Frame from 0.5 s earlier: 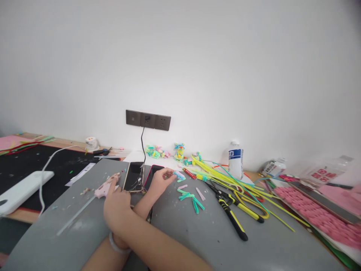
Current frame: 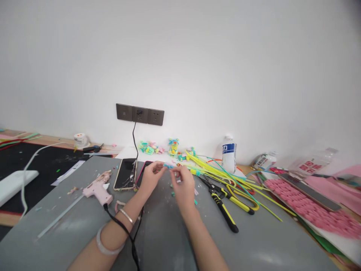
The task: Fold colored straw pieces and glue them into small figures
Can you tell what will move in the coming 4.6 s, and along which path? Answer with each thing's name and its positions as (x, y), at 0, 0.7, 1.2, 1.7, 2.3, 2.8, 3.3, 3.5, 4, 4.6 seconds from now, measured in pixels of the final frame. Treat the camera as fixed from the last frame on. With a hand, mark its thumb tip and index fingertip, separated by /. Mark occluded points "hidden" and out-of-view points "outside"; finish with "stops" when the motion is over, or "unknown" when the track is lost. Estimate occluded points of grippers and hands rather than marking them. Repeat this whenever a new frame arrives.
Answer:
blue folded straw figure: (169, 166) (170, 167) (169, 165) (167, 163) (161, 158) (160, 157) (163, 159) (167, 163) (173, 169) (175, 173)
pale pink straw piece: (196, 192) (196, 192) (196, 192) (196, 192) (196, 192) (196, 192) (196, 192) (194, 188) (177, 170) (177, 171)
left hand: (167, 169)/(165, 167) (169, 169)/(167, 168) (166, 166)/(164, 165) (165, 164)/(162, 164) (158, 159)/(156, 159) (156, 158)/(154, 158) (160, 161)/(158, 160) (164, 164)/(161, 162) (170, 171)/(169, 169) (173, 173)/(173, 170)
right hand: (171, 172)/(169, 174) (175, 170)/(174, 173) (173, 173)/(173, 177) (175, 174)/(175, 177) (173, 176)/(173, 178) (172, 180)/(171, 179) (192, 175)/(197, 180) (192, 182)/(196, 186) (183, 178)/(180, 177) (180, 177)/(179, 177)

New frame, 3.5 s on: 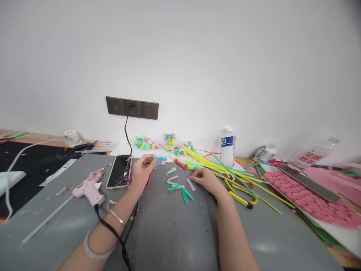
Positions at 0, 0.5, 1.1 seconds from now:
blue folded straw figure: (161, 159) (168, 166) (171, 169)
pale pink straw piece: (191, 184) (173, 166) (172, 167)
left hand: (158, 160)/(156, 159) (165, 167)/(164, 165) (167, 170)/(168, 166)
right hand: (189, 178)/(193, 181) (179, 173)/(176, 173) (177, 173)/(176, 173)

